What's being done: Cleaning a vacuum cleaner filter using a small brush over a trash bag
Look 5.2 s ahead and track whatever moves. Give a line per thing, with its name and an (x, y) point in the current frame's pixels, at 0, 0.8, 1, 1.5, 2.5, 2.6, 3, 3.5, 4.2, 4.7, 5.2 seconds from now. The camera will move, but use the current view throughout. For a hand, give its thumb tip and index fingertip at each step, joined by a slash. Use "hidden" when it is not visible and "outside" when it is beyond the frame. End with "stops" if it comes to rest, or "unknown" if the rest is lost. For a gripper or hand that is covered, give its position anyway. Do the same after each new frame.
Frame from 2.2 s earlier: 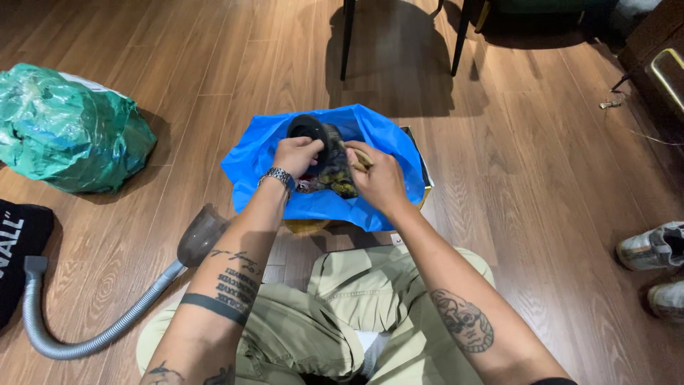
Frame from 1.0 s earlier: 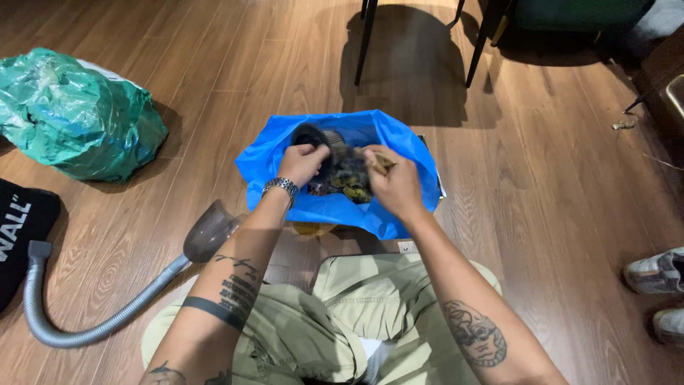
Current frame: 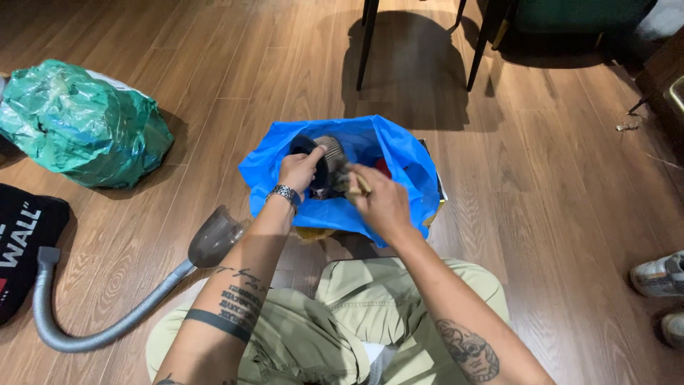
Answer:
small wooden-handled brush: (356, 180) (355, 176) (359, 176) (360, 171) (362, 166) (357, 174) (351, 173) (361, 170) (357, 174) (359, 167) (362, 166)
left hand: (325, 149)/(318, 165) (329, 148)/(322, 165) (327, 150)/(321, 164) (333, 154)/(323, 166) (337, 170)/(320, 161) stops
right hand: (350, 177)/(349, 167) (349, 175)/(348, 166) (354, 175)/(351, 166) (358, 173)/(357, 163) (359, 169)/(359, 162) (352, 172)/(346, 165) (346, 171)/(342, 166) (359, 168)/(356, 162) (355, 172)/(352, 170) (356, 167)/(355, 159) (360, 162)/(357, 158)

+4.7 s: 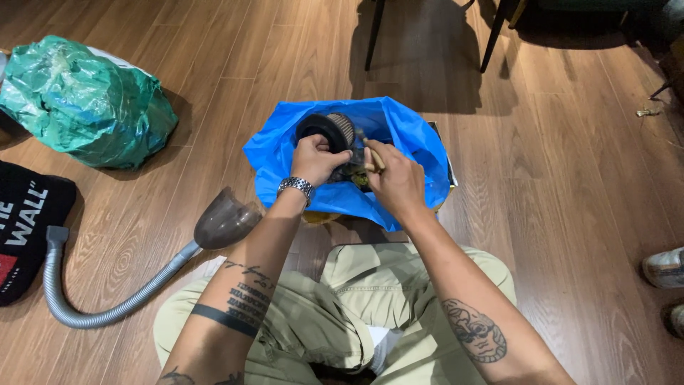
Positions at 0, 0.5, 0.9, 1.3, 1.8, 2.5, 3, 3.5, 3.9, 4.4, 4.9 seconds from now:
black pleated vacuum filter: (326, 133) (327, 135) (324, 135) (322, 141) (319, 142) (323, 136) (323, 135) (322, 139) (319, 145) (334, 139) (352, 123)
small wooden-handled brush: (371, 152) (374, 151) (372, 159) (356, 166) (365, 161) (363, 159) (363, 158) (370, 154) (366, 159) (375, 148) (390, 145)
left hand: (351, 155)/(330, 144) (348, 158)/(331, 148) (345, 140)/(332, 149) (331, 136)/(326, 149) (334, 139)/(323, 148) (345, 146)/(326, 145) (346, 151)/(324, 142) (348, 155)/(327, 149) (332, 136)/(329, 153) (343, 123)/(337, 144) (366, 111)/(347, 130)
right hand: (368, 152)/(366, 144) (372, 147)/(369, 143) (366, 155)/(363, 147) (354, 162)/(349, 155) (364, 162)/(361, 155) (359, 161)/(356, 151) (358, 159)/(353, 151) (368, 156)/(365, 147) (363, 162)/(357, 153) (375, 157)/(371, 144) (388, 147)/(384, 140)

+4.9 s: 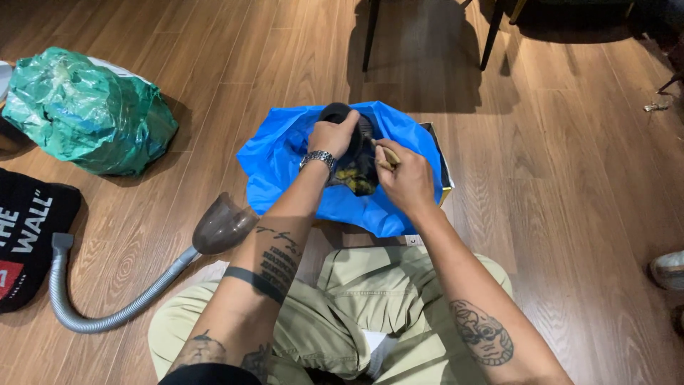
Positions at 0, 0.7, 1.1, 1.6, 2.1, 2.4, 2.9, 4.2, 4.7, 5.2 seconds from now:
black pleated vacuum filter: (345, 127) (343, 128) (343, 125) (336, 129) (335, 138) (331, 130) (323, 133) (318, 140) (330, 141) (342, 154)
small wooden-handled brush: (383, 150) (380, 152) (387, 147) (381, 148) (376, 147) (363, 158) (360, 163) (376, 148) (352, 164) (354, 115)
left hand: (358, 115)/(342, 134) (363, 121)/(347, 137) (368, 124)/(350, 143) (352, 132)/(339, 144) (340, 143)/(331, 150) (330, 142)/(326, 146) (302, 125)/(307, 133) (290, 128)/(306, 132) (296, 119)/(326, 135) (308, 123)/(338, 145)
right hand: (380, 152)/(377, 144) (376, 154)/(375, 145) (383, 149)/(383, 140) (378, 150)/(379, 141) (375, 148)/(369, 141) (360, 159)/(351, 150) (363, 164)/(355, 157) (376, 153)/(371, 148) (356, 166)/(349, 156) (355, 112)/(354, 107)

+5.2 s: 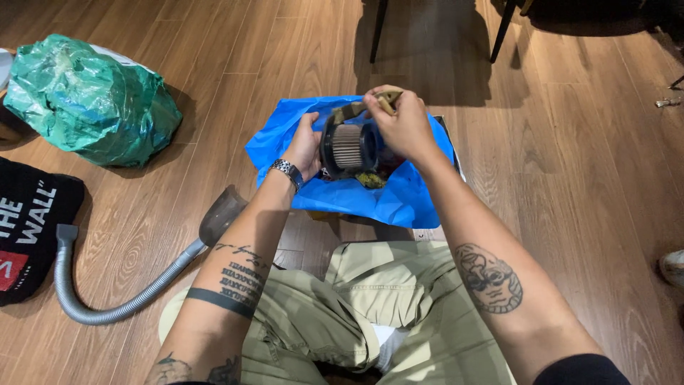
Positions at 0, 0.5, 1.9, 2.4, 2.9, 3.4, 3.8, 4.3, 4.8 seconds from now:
black pleated vacuum filter: (349, 147) (337, 144) (314, 133) (316, 124) (320, 124) (321, 132) (326, 138) (324, 135) (328, 129)
small wooden-handled brush: (364, 105) (365, 108) (381, 143) (371, 158) (377, 154) (401, 126) (385, 127) (395, 135) (389, 130)
left hand: (316, 114)/(346, 137) (317, 96)/(318, 119) (294, 96)/(302, 113) (286, 103)/(296, 117) (285, 103)/(294, 118) (292, 99)/(298, 126) (299, 104)/(306, 131) (297, 103)/(303, 130) (304, 98)/(311, 123)
right hand: (365, 102)/(364, 97) (372, 107)/(368, 103) (380, 144)/(375, 136) (368, 161)/(361, 153) (377, 155)/(370, 148) (413, 119)/(406, 123) (397, 124)/(390, 124) (407, 129)/(401, 133) (402, 124)/(394, 127)

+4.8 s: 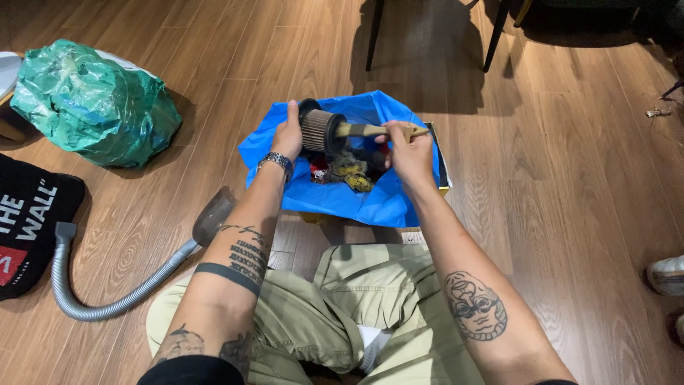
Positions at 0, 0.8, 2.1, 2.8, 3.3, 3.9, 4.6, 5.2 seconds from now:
small wooden-handled brush: (377, 130) (372, 143) (361, 150) (365, 143) (375, 145) (368, 145) (368, 143) (362, 133)
left hand: (297, 99)/(305, 124) (291, 98)/(302, 120) (284, 102)/(298, 122) (291, 104)/(301, 129) (278, 104)/(286, 125) (291, 102)/(289, 130) (301, 106)/(304, 132) (321, 113)/(326, 135)
right hand: (389, 125)/(383, 127) (378, 136)/(373, 144) (370, 142)/(366, 148) (371, 139)/(365, 140) (383, 146)/(377, 143) (378, 136)/(375, 139) (369, 143)/(366, 137) (367, 127)/(360, 128)

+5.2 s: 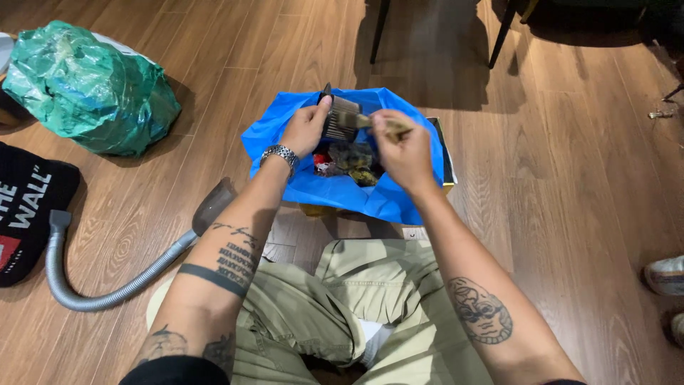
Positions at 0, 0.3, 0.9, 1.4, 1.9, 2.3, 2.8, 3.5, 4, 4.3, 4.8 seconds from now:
black pleated vacuum filter: (340, 118) (328, 121) (318, 128) (322, 125) (312, 123) (324, 130) (319, 134) (322, 135) (324, 128) (322, 133) (324, 134)
small wooden-handled brush: (371, 123) (366, 148) (361, 150) (360, 146) (361, 149) (357, 154) (362, 154) (368, 145) stops
left hand: (327, 102)/(331, 124) (336, 112)/(331, 134) (333, 120)/(326, 136) (331, 128)/(325, 137) (329, 130)/(321, 134) (328, 120)/(323, 137) (333, 128)/(324, 139) (329, 117)/(323, 139) (339, 130)/(330, 139) (326, 113)/(325, 138) (334, 124)/(328, 138)
right hand: (376, 117)/(369, 118) (361, 144)/(361, 139) (358, 148)/(357, 142) (355, 144)/(352, 137) (360, 150)/(359, 143) (354, 154)/(349, 146) (358, 159)/(359, 145) (367, 160)/(367, 141) (359, 151)/(353, 143) (358, 153)/(357, 143) (361, 151)/(360, 143)

